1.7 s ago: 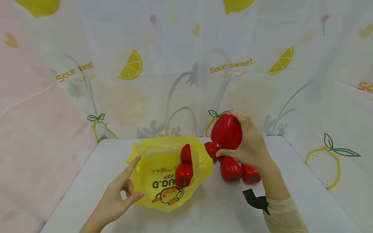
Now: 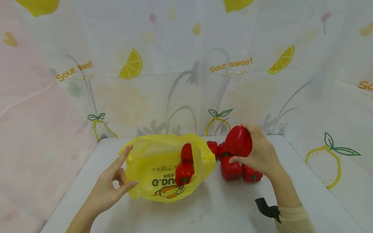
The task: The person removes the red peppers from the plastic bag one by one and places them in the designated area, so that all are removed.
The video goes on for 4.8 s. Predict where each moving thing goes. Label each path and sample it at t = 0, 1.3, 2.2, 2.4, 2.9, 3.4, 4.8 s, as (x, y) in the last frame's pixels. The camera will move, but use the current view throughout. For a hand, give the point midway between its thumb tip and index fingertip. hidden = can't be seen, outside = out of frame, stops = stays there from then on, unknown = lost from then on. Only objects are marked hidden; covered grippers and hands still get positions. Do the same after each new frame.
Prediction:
red bell pepper: (238, 142) (243, 147) (217, 166) (216, 169) (214, 170) (214, 170) (212, 174)
right hand: (233, 142) (237, 150) (208, 168) (207, 170) (205, 170) (207, 168) (209, 155)

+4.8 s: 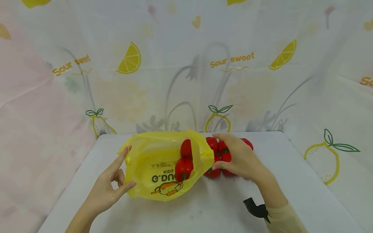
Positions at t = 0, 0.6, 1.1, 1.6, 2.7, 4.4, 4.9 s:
yellow plastic bag: (166, 164) (165, 165) (164, 166) (159, 169) (161, 169) hidden (159, 165)
red bell pepper: (184, 169) (184, 169) (184, 169) (184, 169) (184, 169) hidden (171, 182)
left hand: (127, 168) (127, 169) (128, 171) (129, 173) (132, 176) unknown
right hand: (210, 152) (198, 147) (175, 141) (160, 144) (166, 151) unknown

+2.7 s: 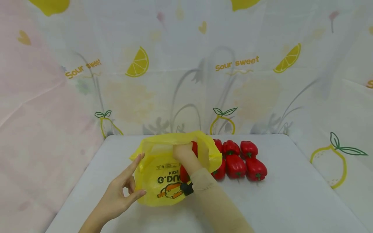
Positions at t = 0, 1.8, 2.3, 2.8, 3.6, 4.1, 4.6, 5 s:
red bell pepper: (194, 149) hidden hidden hidden (163, 145) (172, 134) (185, 129) (196, 130)
red bell pepper: (185, 173) hidden (176, 181) stops

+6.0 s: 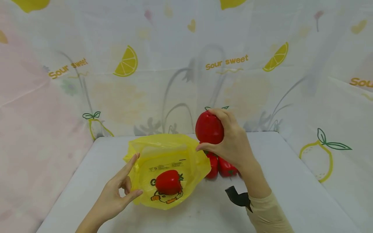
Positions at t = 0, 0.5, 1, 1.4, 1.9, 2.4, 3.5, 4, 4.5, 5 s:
red bell pepper: (209, 128) (218, 128) (227, 126) (236, 128) (245, 132) (259, 137) (261, 170) (258, 182) (255, 183) (256, 186)
right hand: (200, 131) (209, 130) (219, 129) (227, 130) (237, 135) (252, 139) (253, 174) (250, 187) stops

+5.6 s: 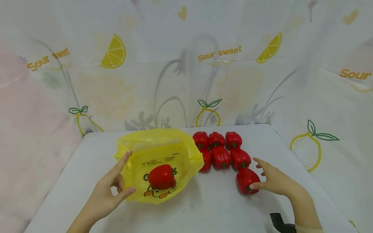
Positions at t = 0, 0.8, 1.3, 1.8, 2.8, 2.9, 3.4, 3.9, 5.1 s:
yellow plastic bag: (159, 161) (159, 161) (159, 161) (158, 161) (147, 170) (147, 170) (142, 174) (144, 172) (153, 159)
left hand: (128, 173) (128, 173) (127, 174) (126, 174) (125, 177) (124, 177) stops
right hand: (248, 174) (214, 175) (193, 173) (183, 170) (144, 162) (142, 159) (136, 164) (136, 161) (156, 181)

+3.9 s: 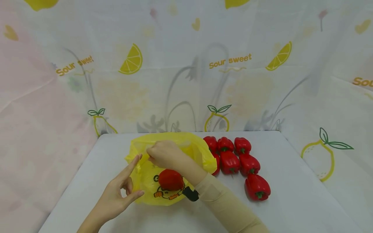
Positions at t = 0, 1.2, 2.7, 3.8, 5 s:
yellow plastic bag: (156, 170) (164, 158) (169, 176) (169, 170) (169, 168)
red bell pepper: (171, 180) (168, 182) (158, 151) (168, 138) (188, 132)
right hand: (148, 160) (165, 182) (152, 152) (162, 141) (181, 135)

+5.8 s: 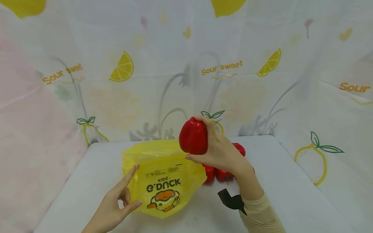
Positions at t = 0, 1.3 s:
red bell pepper: (194, 137) (208, 138)
right hand: (187, 138) (203, 140)

